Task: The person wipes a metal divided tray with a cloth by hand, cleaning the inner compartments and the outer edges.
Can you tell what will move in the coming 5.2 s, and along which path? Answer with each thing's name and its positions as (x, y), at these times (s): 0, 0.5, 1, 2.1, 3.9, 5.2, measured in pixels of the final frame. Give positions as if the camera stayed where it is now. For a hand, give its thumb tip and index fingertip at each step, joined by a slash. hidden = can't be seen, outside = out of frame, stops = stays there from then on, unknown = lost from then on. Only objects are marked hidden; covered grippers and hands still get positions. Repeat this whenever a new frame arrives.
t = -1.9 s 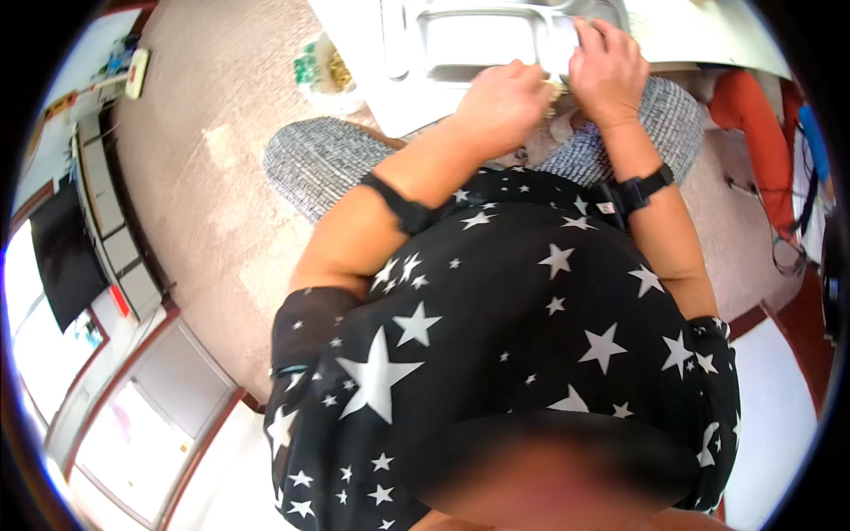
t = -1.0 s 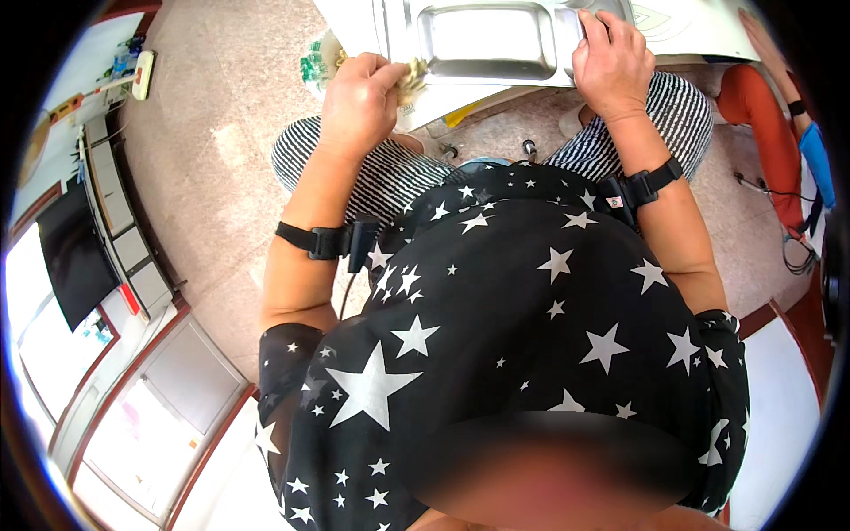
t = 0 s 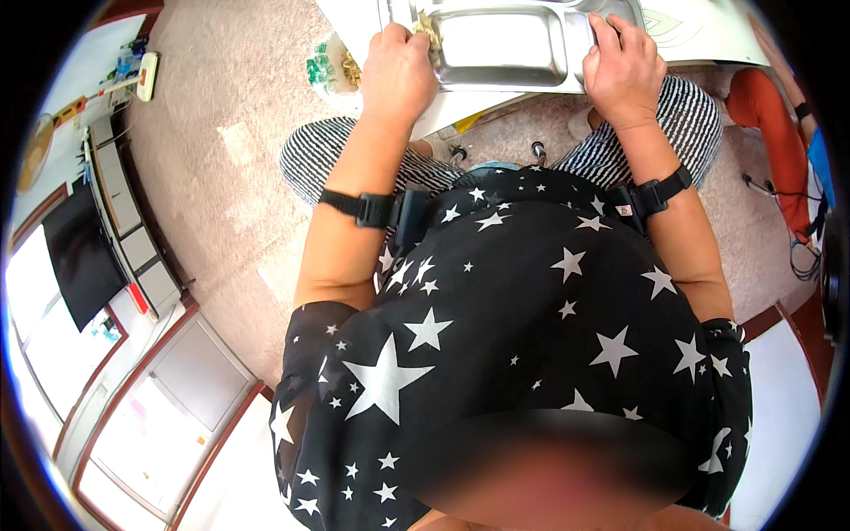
crumpled yellowish cloth: (425, 32) (429, 39) (448, 42) (486, 28) (592, 98) (519, 95)
left hand: (421, 57)/(427, 45) (425, 58)/(423, 51) (435, 49)/(441, 26) (469, 47)/(473, 28) (569, 106)/(581, 99) (496, 108)/(510, 87)
right hand: (598, 47)/(591, 15) (597, 47)/(591, 15) (593, 46)/(586, 13) (597, 51)/(591, 18) (612, 50)/(600, 28) (610, 54)/(601, 29)

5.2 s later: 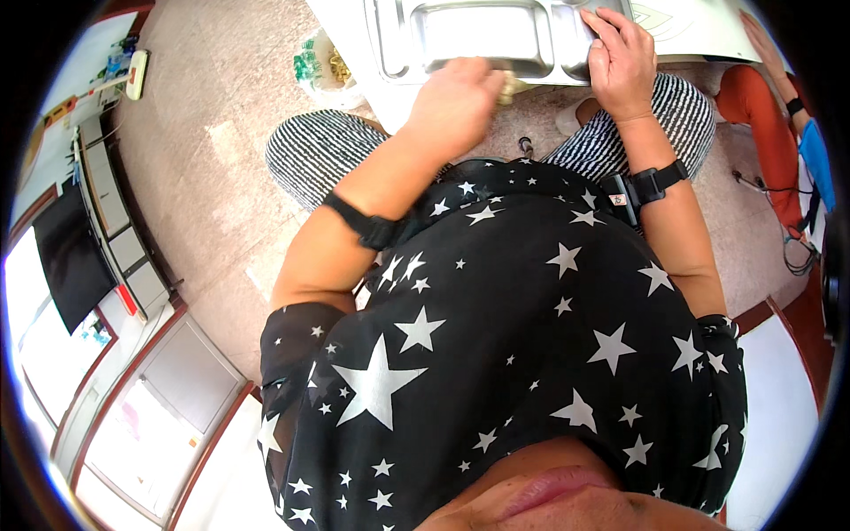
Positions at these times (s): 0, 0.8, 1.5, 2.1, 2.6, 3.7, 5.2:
crumpled yellowish cloth: (506, 86) (469, 57) (445, 56) (464, 59) (437, 57) (501, 57) (573, 33)
left hand: (483, 100)/(498, 79) (456, 75)/(447, 41) (445, 69)/(423, 9) (460, 69)/outside (442, 71)/outside (499, 63)/outside (430, 43)/(421, 18)

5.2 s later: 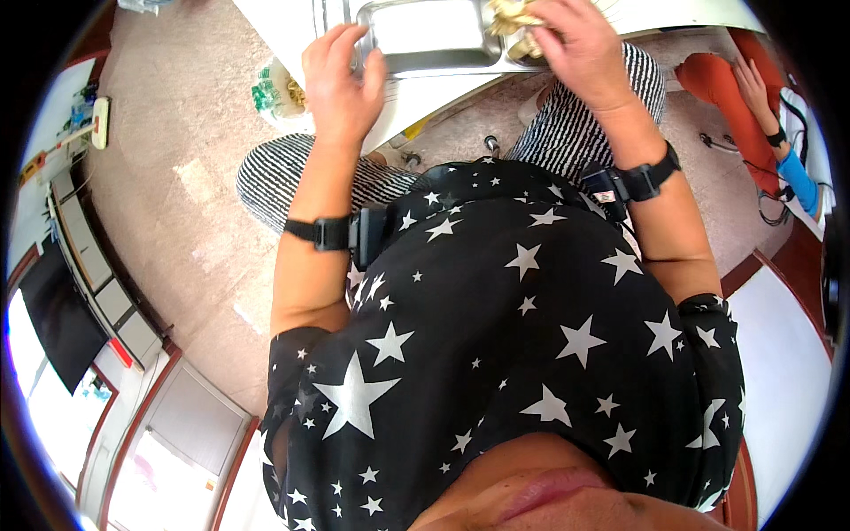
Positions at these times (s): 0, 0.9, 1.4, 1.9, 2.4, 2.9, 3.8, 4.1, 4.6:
crumpled yellowish cloth: (514, 23) (468, 58) (528, 58) (561, 39) (574, 54) (511, 29) outside outside (372, 5)
left hand: (379, 55)/(368, 31) (405, 100)/(400, 78) (404, 99)/(405, 79) (401, 100)/(403, 81) (409, 86)/(397, 85) (408, 85)/(398, 84) (415, 84)/(403, 82) stops
right hand: (537, 29)/(528, 11) (487, 80)/(473, 70) (536, 70)/(530, 63) (576, 46)/(568, 32) (575, 66)/(578, 51) (513, 46)/(515, 43) outside outside (399, 17)/(385, 15)

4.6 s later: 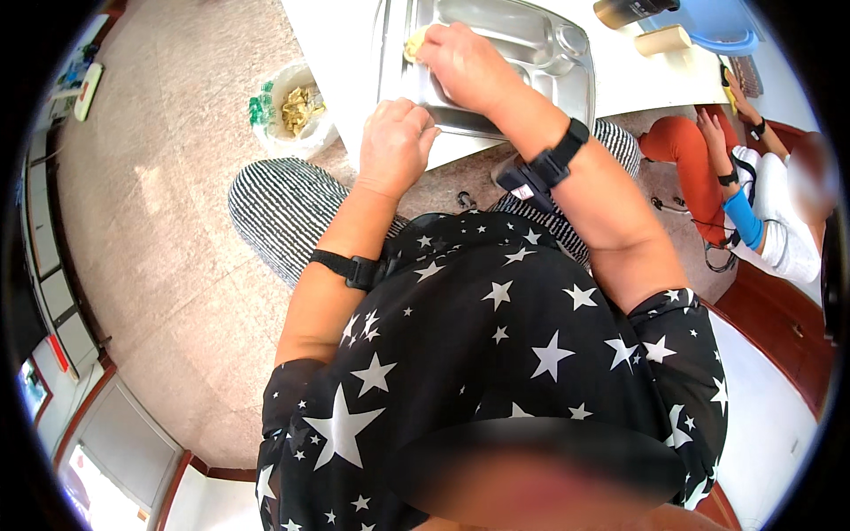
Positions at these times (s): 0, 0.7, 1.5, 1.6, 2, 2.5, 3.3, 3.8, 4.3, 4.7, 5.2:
crumpled yellowish cloth: (416, 46) (480, 83) (497, 62) (493, 59) (478, 53) (330, 54) (358, 108) (375, 98) (375, 83) (363, 93) (354, 83)
left hand: (433, 132)/(424, 129) (439, 115)/(428, 100) (428, 92)/(413, 65) (438, 83)/(417, 51) (467, 95)/(460, 79) (344, 52)/(330, 40) (355, 102)/(353, 90) (380, 114)/(375, 95) (400, 103)/(372, 86) (365, 97)/(353, 90) (365, 78)/(341, 69)
right hand: (437, 67)/(424, 61) (507, 87)/(494, 74) (518, 58)/(509, 47) (514, 54)/(504, 42) (497, 45)/(492, 34) (479, 72)/(480, 44) (472, 84)/(470, 57) (475, 85)/(470, 58) stops

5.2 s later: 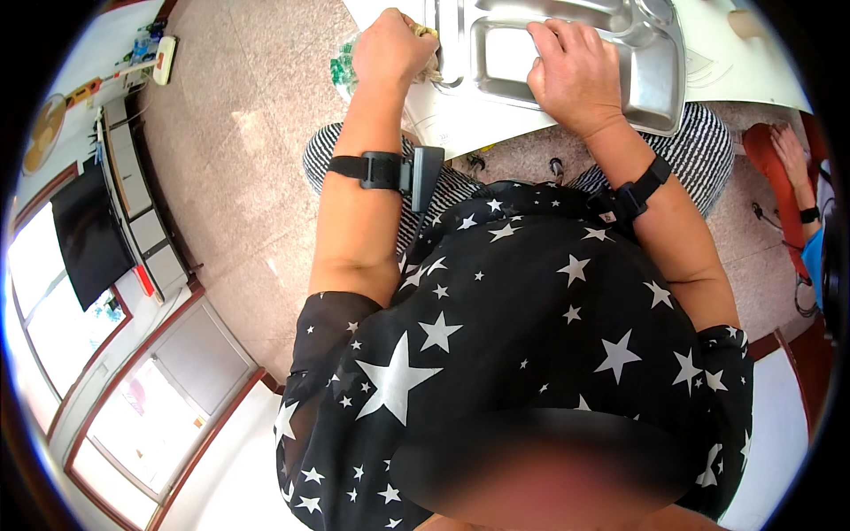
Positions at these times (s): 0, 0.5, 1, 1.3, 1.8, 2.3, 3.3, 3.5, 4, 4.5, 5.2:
crumpled yellowish cloth: (424, 45) (430, 56) (419, 11) (430, 21) (430, 51) (435, 56) (454, 32) (465, 38) (466, 57) (436, 81) (458, 93)
left hand: (434, 41)/(410, 32) (435, 51)/(407, 37) (425, 8)/(405, 5) (431, 14)/(410, 9) (433, 34)/(417, 32) (438, 42)/(434, 37) (449, 34)/(452, 21) (453, 34)/(458, 23) (454, 62)/(463, 47) (430, 90)/(437, 77) (450, 99)/(463, 89)

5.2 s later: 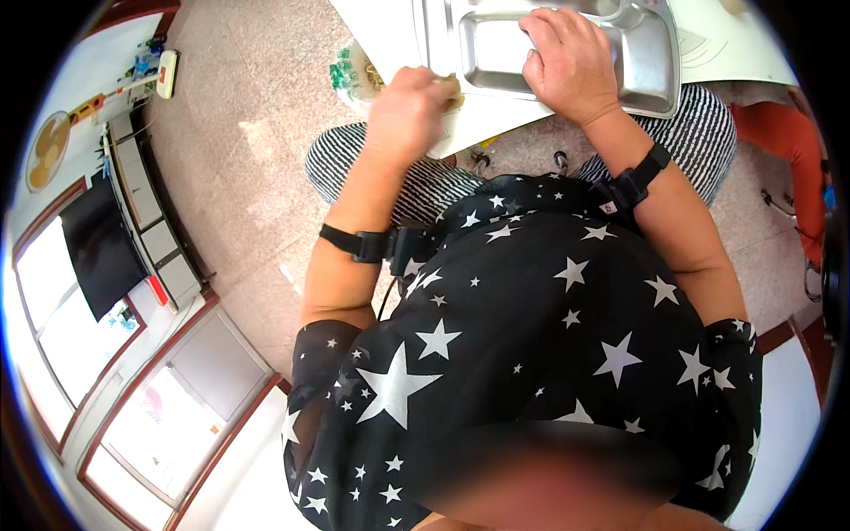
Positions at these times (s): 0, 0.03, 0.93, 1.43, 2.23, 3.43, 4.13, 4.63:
crumpled yellowish cloth: (449, 93) (435, 93) (468, 91) (471, 90) (420, 54) (415, 12) (453, 19) (459, 33)
left hand: (442, 99)/(453, 88) (431, 92)/(440, 80) (465, 85)/(456, 75) (474, 84)/(453, 75) (425, 69)/(426, 51) (436, 36)/(424, 14) (447, 43)/(457, 17) (455, 54)/(460, 31)

